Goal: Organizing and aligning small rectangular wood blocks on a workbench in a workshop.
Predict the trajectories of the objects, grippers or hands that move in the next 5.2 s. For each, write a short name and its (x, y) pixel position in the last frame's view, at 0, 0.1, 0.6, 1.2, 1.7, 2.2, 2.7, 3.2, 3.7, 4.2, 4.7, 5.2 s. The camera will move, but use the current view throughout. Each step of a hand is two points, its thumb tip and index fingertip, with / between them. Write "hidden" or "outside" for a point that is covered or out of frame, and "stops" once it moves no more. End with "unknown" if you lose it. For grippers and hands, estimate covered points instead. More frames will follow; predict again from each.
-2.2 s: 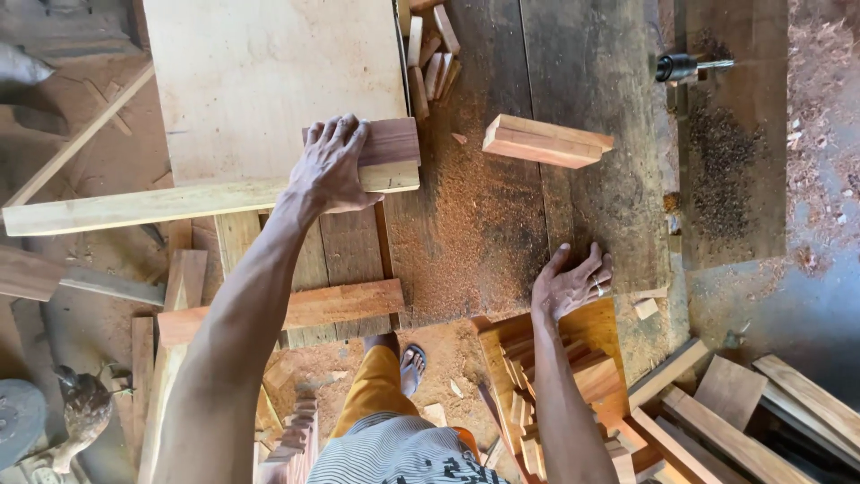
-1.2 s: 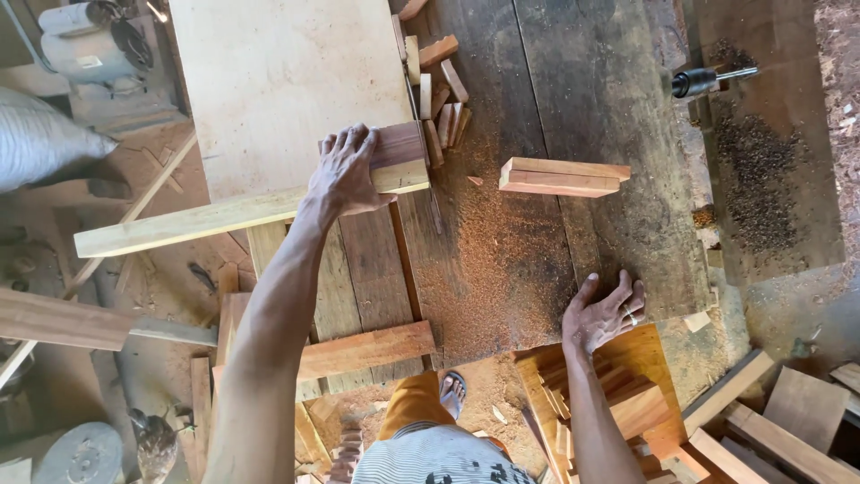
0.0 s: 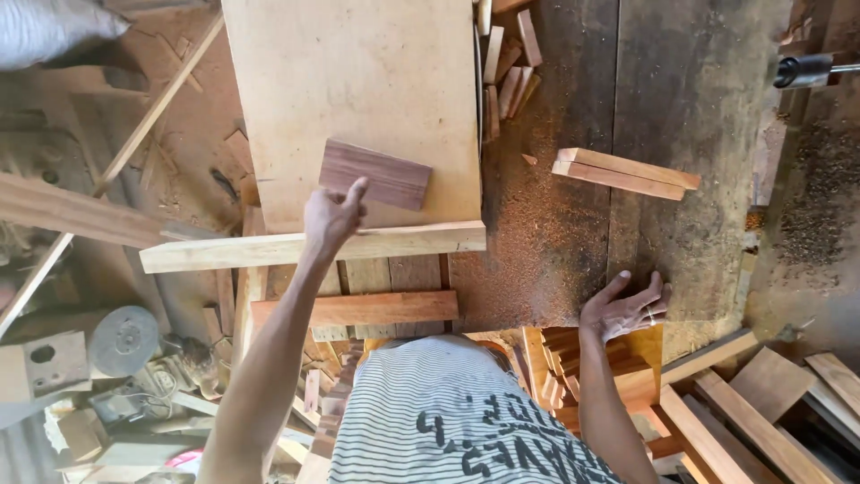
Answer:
dark reddish-brown wood block: (375, 175) (377, 176) (419, 194) (436, 160) (437, 160) (440, 144) (435, 133) (431, 120) (421, 105) (429, 218) (395, 259) (628, 466)
plywood saw sled with wooden fence: (356, 128) (356, 128) (349, 137) (356, 133) (356, 133) (360, 113) (357, 100) (356, 83) (345, 65) (354, 144) (346, 199) (346, 199)
left hand: (363, 185)/(358, 206) (373, 191)/(350, 185) (430, 211)/(406, 174) (427, 189)/(418, 153) (428, 188)/(421, 154) (447, 222)/(433, 139) (445, 205)/(430, 122) (441, 196)/(426, 111) (436, 182)/(419, 95) (453, 275)/(436, 203) (451, 329)/(439, 319) (617, 478)/(627, 452)
right hand: (628, 275)/(659, 276) (628, 274)/(658, 275) (620, 272)/(650, 273) (627, 260)/(658, 261) (624, 259)/(654, 261) (626, 257)/(657, 258) (624, 260)/(655, 262) (622, 268)/(652, 269) (622, 275)/(652, 275) (629, 292)/(657, 292) (590, 339)/(627, 325) (662, 474)/outside

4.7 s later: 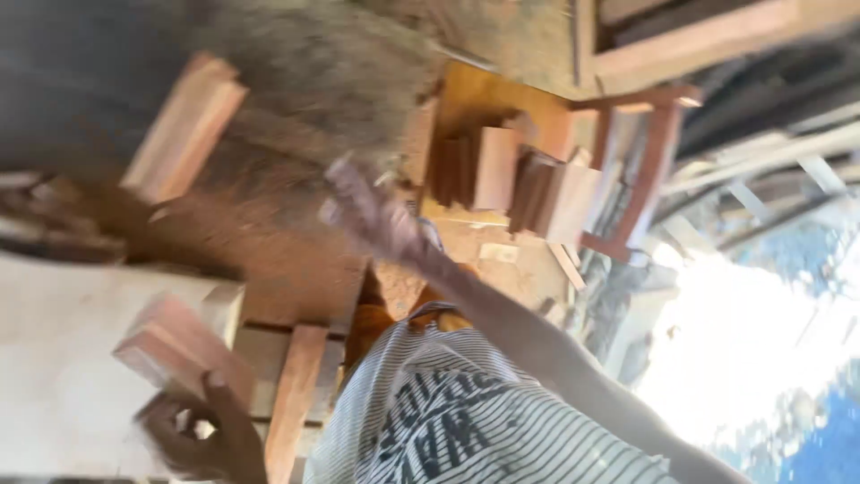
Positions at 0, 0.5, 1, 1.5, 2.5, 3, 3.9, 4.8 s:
dark reddish-brown wood block: (181, 356) (588, 186) (597, 190) (597, 190) hidden hidden hidden hidden
light reddish wood block: (196, 137) (196, 137) (196, 137) (314, 180) (180, 333) (173, 317) (158, 337) (133, 314)
plywood saw sled with wooden fence: (87, 363) (87, 363) (87, 363) (87, 363) (87, 363) (87, 363) (87, 363) (14, 417)
left hand: (235, 358)/(219, 365) (515, 245)/(501, 217) (295, 139)/(252, 113) (296, 217)/(260, 186) (205, 332)/(154, 333) (183, 329)/(134, 328) (230, 332)/(109, 339) (211, 326)/(101, 314)
right hand: (335, 208)/(343, 158) (579, 174)/(636, 160) (592, 183)/(665, 172) (429, 160)/(451, 116) (341, 152)/(354, 119) (334, 148)/(345, 116) stops

